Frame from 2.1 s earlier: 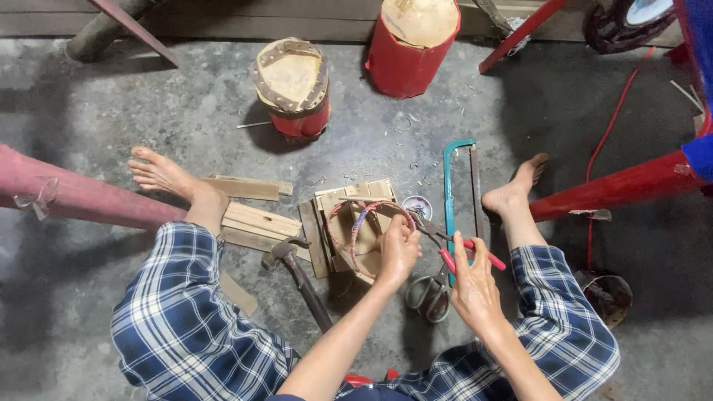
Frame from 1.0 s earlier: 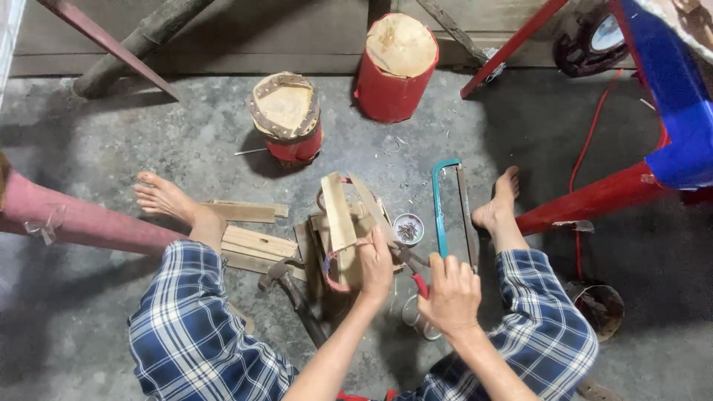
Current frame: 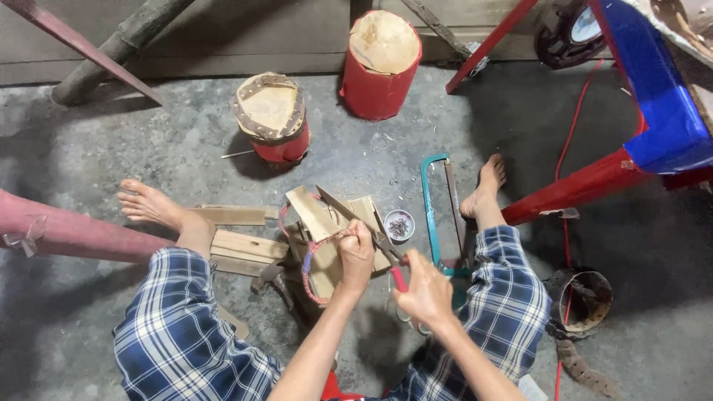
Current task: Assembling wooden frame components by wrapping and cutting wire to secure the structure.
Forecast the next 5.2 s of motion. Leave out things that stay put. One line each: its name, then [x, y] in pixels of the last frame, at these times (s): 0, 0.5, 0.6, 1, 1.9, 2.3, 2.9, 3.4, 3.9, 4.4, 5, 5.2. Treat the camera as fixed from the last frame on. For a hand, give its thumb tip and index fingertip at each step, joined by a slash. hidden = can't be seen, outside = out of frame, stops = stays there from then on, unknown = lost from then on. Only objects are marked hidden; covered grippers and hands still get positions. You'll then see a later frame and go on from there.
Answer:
wooden slat frame with wire hoops: [332, 239] [330, 243] [329, 240] [338, 241] [333, 234] [332, 239] [333, 227] [327, 219] [322, 227] [354, 239] stops
red-handled pliers: [397, 268] [404, 268] [396, 270] [424, 255] [379, 299] [376, 308] [377, 308] [386, 311] [383, 298] [391, 301] stops
left hand: [358, 223]/[368, 241] [362, 226]/[371, 245] [362, 225]/[369, 243] [375, 235]/[373, 258] [379, 257]/[378, 249] [356, 286]/[347, 284] [339, 262]/[346, 261] [337, 253]/[338, 251] [333, 243]/[334, 243] [374, 262]/[373, 257] stops
right hand: [398, 293]/[404, 266] [410, 290]/[413, 261] [396, 297]/[401, 270] [430, 273]/[429, 248] [370, 311]/[366, 294] [367, 312]/[366, 296] [372, 312]/[372, 317] [380, 326]/[374, 313] [376, 317]/[377, 284] [383, 320]/[389, 287] [381, 319]/[386, 284] [382, 317]/[383, 285]

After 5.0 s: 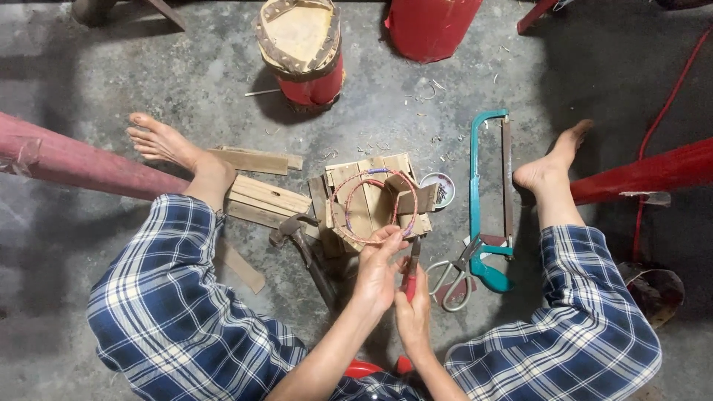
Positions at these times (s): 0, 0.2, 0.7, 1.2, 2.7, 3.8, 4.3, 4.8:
red-handled pliers: [411, 276] [411, 274] [412, 269] [417, 267] [422, 271] [421, 265] stops
left hand: [400, 238]/[397, 231] [400, 236]/[398, 229] [394, 258]/[395, 249] [393, 241]/[404, 221] [406, 250]/[405, 222] [401, 243]/[406, 220] [400, 248]/[406, 221] [406, 250]/[407, 224]
right hand: [399, 296]/[409, 260] [400, 296]/[406, 261] [402, 291]/[406, 263] [406, 288]/[419, 254] [409, 272]/[404, 263] [409, 265]/[414, 276] [409, 263]/[414, 274] [406, 265]/[412, 267]

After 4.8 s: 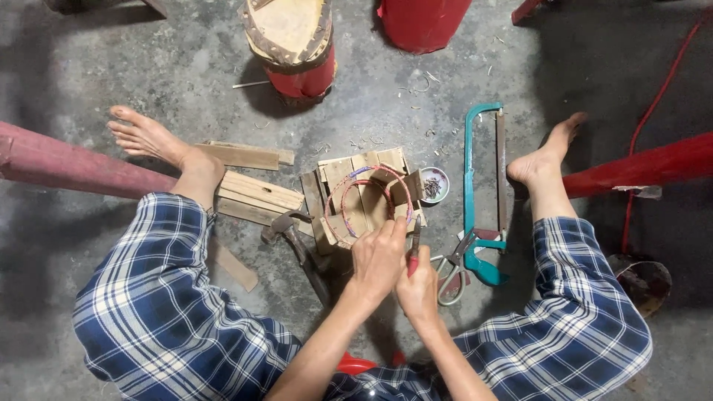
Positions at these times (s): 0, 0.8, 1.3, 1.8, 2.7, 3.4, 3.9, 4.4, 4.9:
wooden slat frame with wire hoops: [369, 204] [368, 203] [370, 205] [367, 208] [383, 194] [387, 179] [376, 182] [374, 192] [378, 198]
red-handled pliers: [413, 254] [415, 252] [412, 262] [408, 265] [447, 278] [441, 260] [401, 256] [393, 264] [387, 273]
left hand: [399, 244]/[400, 217] [393, 236]/[400, 216] [405, 230]/[402, 213] [372, 230]/[393, 232] [400, 237]/[409, 225] [400, 247]/[403, 238] [381, 234]/[378, 243] [380, 250]/[369, 238] [372, 256]/[372, 241]
right hand: [400, 259]/[406, 261] [407, 271]/[411, 265] [395, 273]/[395, 267] [401, 284]/[393, 269] [444, 300]/[450, 252] [440, 271]/[450, 236] [400, 265]/[409, 261] [391, 270]/[398, 271] [384, 271]/[387, 276]

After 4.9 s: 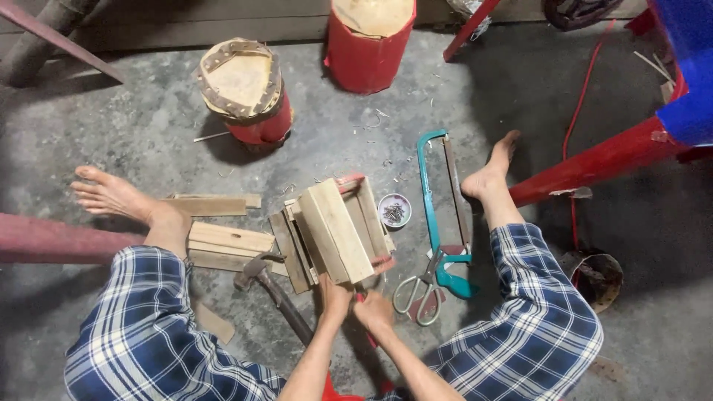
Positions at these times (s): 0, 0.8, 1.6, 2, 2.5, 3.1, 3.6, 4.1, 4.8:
wooden slat frame with wire hoops: [345, 228] [356, 230] [369, 233] [374, 235] [356, 220] [360, 211] [362, 207] [362, 208] [374, 208]
red-handled pliers: [362, 301] [368, 296] [374, 301] [378, 306] [392, 317] [383, 318] [393, 310] [398, 289] [397, 286]
left hand: [346, 286]/[345, 271] [343, 267]/[353, 267] [337, 268]/[354, 273] [334, 271]/[334, 270] [346, 274]/[334, 264] [362, 258]/[370, 270] [359, 258]/[368, 249] [365, 253]/[375, 263] [370, 266]/[371, 272]
right hand: [360, 299]/[363, 304] [366, 299]/[372, 308] [372, 307]/[383, 317] [375, 307]/[385, 312] [379, 328]/[385, 317] [372, 308]/[362, 308] [383, 305]/[377, 291] [404, 308]/[404, 271] [401, 296]/[410, 290]

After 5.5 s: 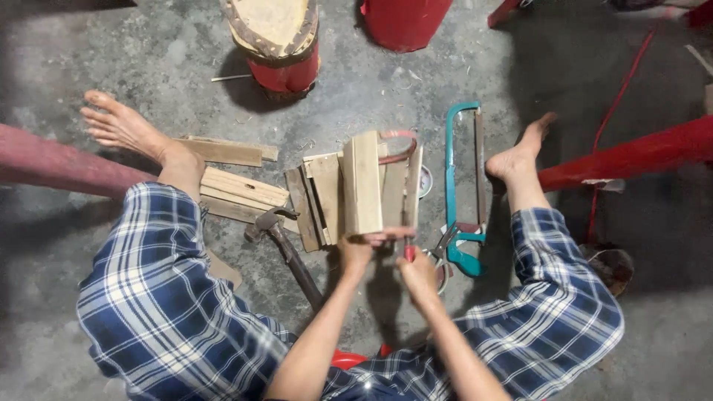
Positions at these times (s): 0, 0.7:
red-handled pliers: [409, 251] [408, 281]
left hand: [379, 241]/[362, 235] [352, 229]/[356, 223]
right hand: [397, 263]/[401, 257] [399, 295]/[405, 292]

